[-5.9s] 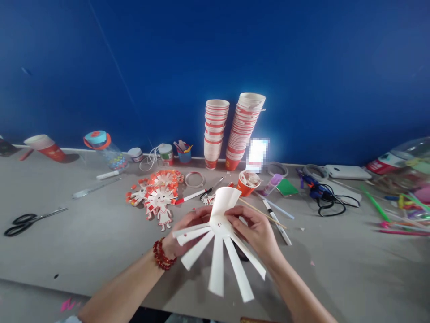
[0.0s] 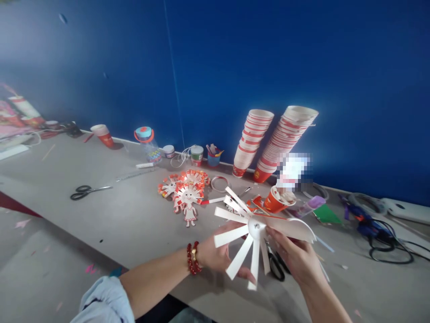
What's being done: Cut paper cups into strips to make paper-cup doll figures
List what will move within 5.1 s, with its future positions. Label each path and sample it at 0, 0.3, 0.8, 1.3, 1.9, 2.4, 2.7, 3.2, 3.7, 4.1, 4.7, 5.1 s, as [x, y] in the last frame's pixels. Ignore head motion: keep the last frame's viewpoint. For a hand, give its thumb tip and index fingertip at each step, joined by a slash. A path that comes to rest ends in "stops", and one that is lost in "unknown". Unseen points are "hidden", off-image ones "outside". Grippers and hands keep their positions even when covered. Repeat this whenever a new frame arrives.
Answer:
paper cup cut into radiating strips: [257, 228] [259, 224] [248, 224] [269, 219] [268, 215] [257, 230] [232, 255] [234, 253] [233, 252] [232, 250] stops
paper-cup doll with red-outlined dress: [189, 200] [189, 200] [189, 200] [189, 200] [191, 201] [194, 187] [220, 169] [236, 169] [232, 168] [235, 172] [278, 212] [280, 215]
left hand: [257, 287]/[255, 225] [246, 255]/[259, 228] [243, 228]/[247, 225] [190, 183]/[189, 180] [187, 186]/[187, 188] [188, 169]/[186, 169] [214, 159]/[211, 157] [235, 158]/[233, 157] [230, 162]/[231, 151] [230, 157]/[233, 148] [270, 192]/[275, 179] [263, 205]/[262, 192]
right hand: [268, 228]/[266, 225] [274, 230]/[269, 228] [263, 233]/[257, 231] [285, 225]/[280, 223] [284, 225]/[278, 223] [271, 235]/[264, 233] [248, 250]/[242, 252] [249, 245]/[244, 251] [248, 243]/[245, 251] [246, 243]/[242, 245] [274, 222]/[269, 214] [283, 221]/[275, 218]

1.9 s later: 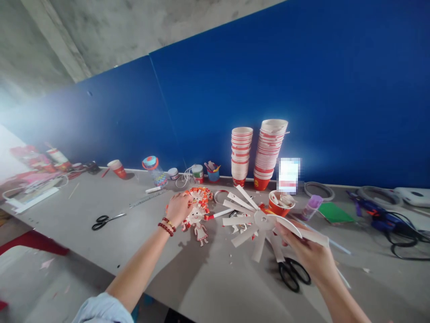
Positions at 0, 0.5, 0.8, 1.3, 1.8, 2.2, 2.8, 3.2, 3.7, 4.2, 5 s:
paper cup cut into radiating strips: [262, 220] [254, 235] [234, 263] [237, 261] stops
paper-cup doll with red-outlined dress: [196, 217] [193, 202] [212, 183] [229, 182] [227, 181] [229, 184] [268, 215] [272, 218] [271, 220] [276, 223] [277, 220]
left hand: [191, 204]/[192, 205] [188, 188]/[187, 187] [209, 175]/[206, 174] [229, 172]/[227, 171] [226, 176]/[225, 165] [224, 171]/[225, 163] [260, 198]/[262, 185] [254, 210]/[255, 199] [268, 236]/[267, 217] [267, 227]/[272, 216] [191, 190]/[189, 192]
right hand: [279, 227]/[276, 227] [268, 239]/[263, 238] [249, 256]/[245, 260] [251, 253]/[248, 259] [250, 251]/[250, 260] [250, 252]/[247, 254] [269, 225]/[266, 219] [277, 223]/[272, 223] [273, 225]/[272, 227] [273, 231]/[272, 223] [273, 228]/[276, 220]

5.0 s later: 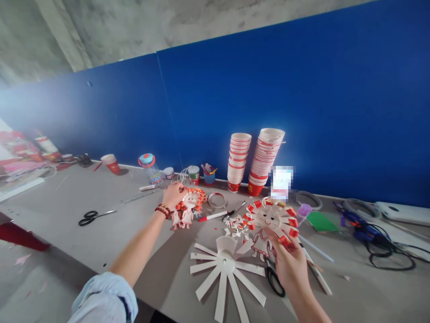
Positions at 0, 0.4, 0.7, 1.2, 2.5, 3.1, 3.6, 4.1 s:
paper-cup dolls with pink dresses: [185, 207] [185, 208] [185, 201] [174, 203] [176, 204] [177, 197] stops
left hand: [187, 190]/[185, 192] [188, 194]/[185, 189] [186, 187]/[183, 185] [173, 190]/[171, 189] [179, 226]/[182, 216] [175, 215]/[182, 211] [186, 218]/[187, 207] [206, 223]/[206, 213]
right hand: [265, 233]/[269, 226] [264, 233]/[267, 224] [266, 233]/[268, 226] [264, 234]/[267, 227] [266, 233]/[269, 226] [266, 233]/[269, 225] [266, 233]/[268, 227] [260, 234]/[265, 238]

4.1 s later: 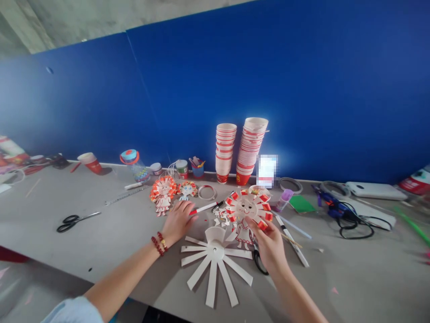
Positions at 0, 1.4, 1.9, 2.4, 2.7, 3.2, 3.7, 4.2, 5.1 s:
paper cup cut into radiating strips: [216, 250] [216, 250] [207, 236] [209, 251] [211, 260] [210, 259] [219, 248] [285, 207] [252, 213]
paper-cup doll with red-outlined dress: [247, 214] [248, 214] [224, 209] [207, 205] [200, 204] stops
white marker with red cap: [204, 208] [214, 188] stops
left hand: [195, 216]/[195, 207] [246, 215]/[245, 201] unknown
right hand: [245, 222]/[251, 225] [246, 219]/[244, 217] [233, 227]/[231, 217] unknown

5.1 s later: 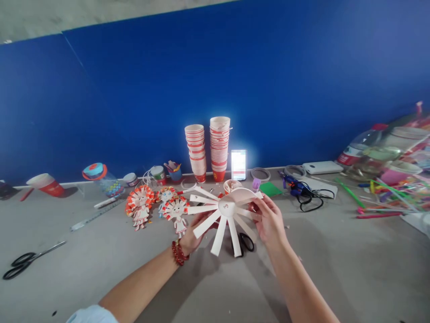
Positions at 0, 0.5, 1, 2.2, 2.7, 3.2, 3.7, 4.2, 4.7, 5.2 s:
paper cup cut into radiating strips: [226, 206] [208, 226] [208, 232] [201, 238] [208, 222] [214, 206] [207, 210] [192, 205] [189, 207] [194, 209]
black-handled scissors: [245, 240] [245, 240] [245, 240] [249, 243] [229, 222] [250, 201] [241, 209] [237, 214] [232, 241] [228, 240]
left hand: [210, 218]/[218, 208] [178, 209]/[194, 199] [208, 229]/[211, 225] [200, 228]/[203, 225] unknown
right hand: [252, 196]/[255, 198] [229, 205]/[230, 205] [222, 210]/[224, 211] [250, 243]/[253, 249] [222, 233]/[225, 221] [238, 203]/[248, 203] [229, 211]/[240, 212] [234, 220]/[234, 217] [228, 249]/[242, 247] [224, 251]/[238, 250]

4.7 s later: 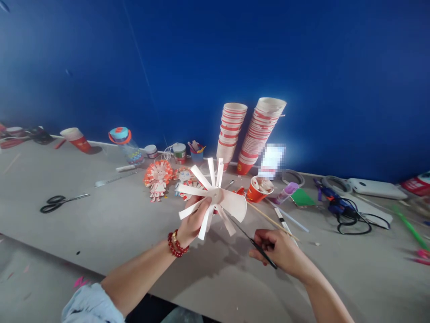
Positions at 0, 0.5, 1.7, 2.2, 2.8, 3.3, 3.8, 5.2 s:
left hand: [212, 197]/[216, 196] [215, 204]/[220, 207] [215, 205]/[219, 208] [215, 205]/[217, 208] [217, 206]/[218, 206] [218, 208]/[219, 209] [217, 206]/[219, 206] [214, 204]/[218, 207]

